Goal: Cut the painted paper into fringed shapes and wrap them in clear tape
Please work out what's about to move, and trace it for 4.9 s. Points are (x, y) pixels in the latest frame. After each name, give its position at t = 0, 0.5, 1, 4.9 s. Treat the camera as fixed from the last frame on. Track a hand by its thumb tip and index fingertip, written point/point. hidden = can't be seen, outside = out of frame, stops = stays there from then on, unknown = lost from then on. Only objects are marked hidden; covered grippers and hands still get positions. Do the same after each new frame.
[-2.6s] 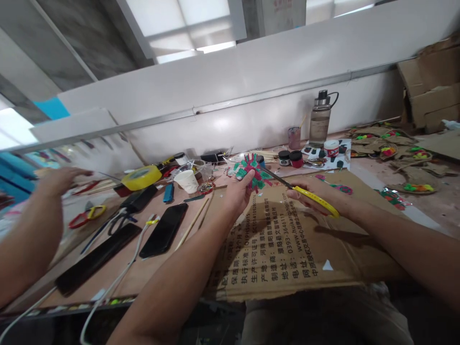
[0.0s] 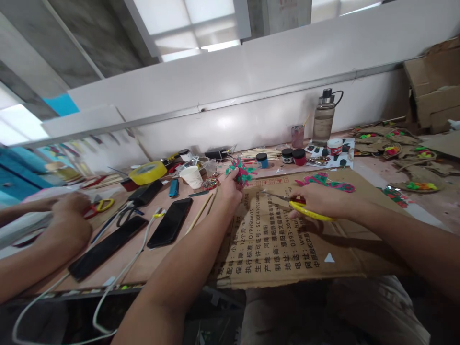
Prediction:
scissors with red and yellow handles: (293, 202) (287, 213) (281, 225) (281, 225)

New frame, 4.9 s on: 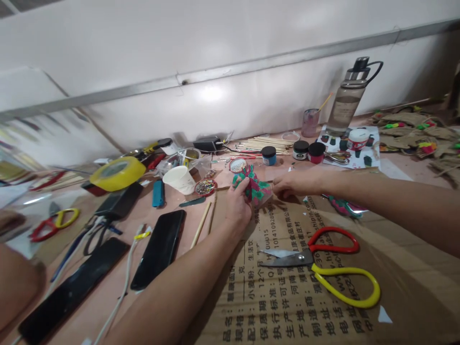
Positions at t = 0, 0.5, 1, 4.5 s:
scissors with red and yellow handles: (312, 259) (312, 259) (312, 259) (352, 164)
green and pink fringed paper: (251, 185) (253, 183) (252, 183) (299, 153)
left hand: (249, 177)/(243, 179) (250, 176)/(243, 177) (251, 177)/(243, 178) (315, 144)/(294, 131)

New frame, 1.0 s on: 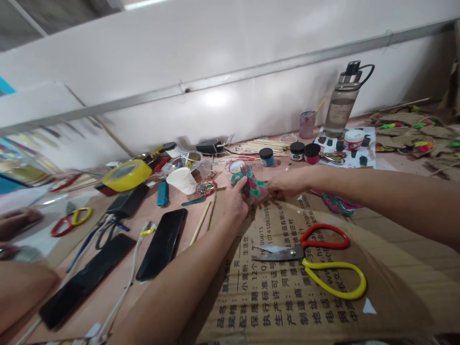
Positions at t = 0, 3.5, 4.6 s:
scissors with red and yellow handles: (303, 253) (332, 162) (329, 164)
green and pink fringed paper: (249, 183) (285, 152) (283, 157)
left hand: (247, 177)/(241, 178) (298, 144)/(281, 132) (296, 153)/(284, 140)
right hand: (276, 199)/(276, 201) (318, 176)/(307, 167) (317, 178)/(307, 175)

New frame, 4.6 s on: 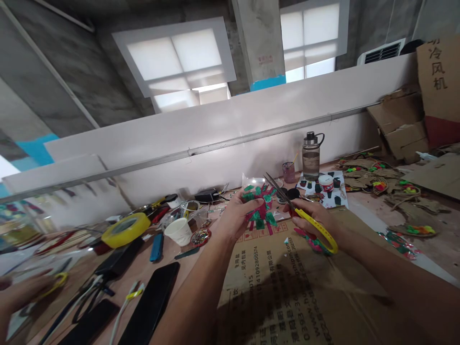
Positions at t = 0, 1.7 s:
left hand: (267, 203)/(260, 193) (260, 196)/(258, 194)

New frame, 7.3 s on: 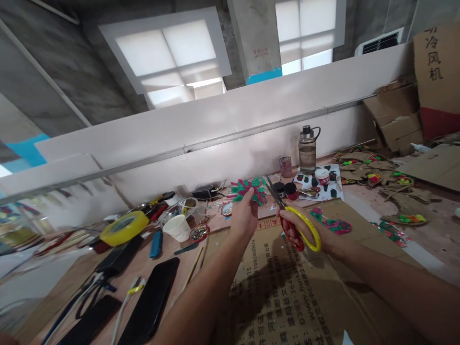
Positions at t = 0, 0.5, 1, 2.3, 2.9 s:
green and pink fringed paper: (249, 191) (251, 191) (255, 193) (252, 193) (223, 182)
left hand: (255, 186)/(249, 190) (260, 190)/(255, 192) (265, 189)/(259, 189) (263, 191)/(253, 193) (227, 178)/(223, 175)
right hand: (272, 213)/(284, 222) (273, 214)/(284, 223) (277, 208)/(285, 218) (278, 212)/(290, 216) (279, 224)/(289, 231)

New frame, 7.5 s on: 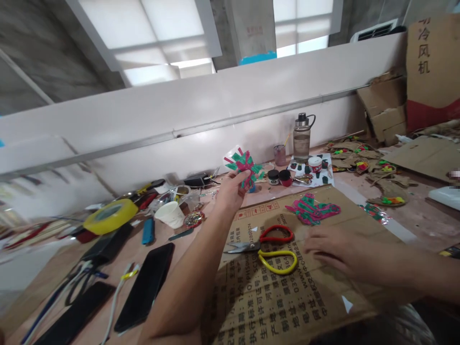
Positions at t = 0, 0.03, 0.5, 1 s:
left hand: (253, 174)/(245, 173) (254, 174)/(246, 173) (251, 168)/(247, 168) (247, 166)/(242, 168)

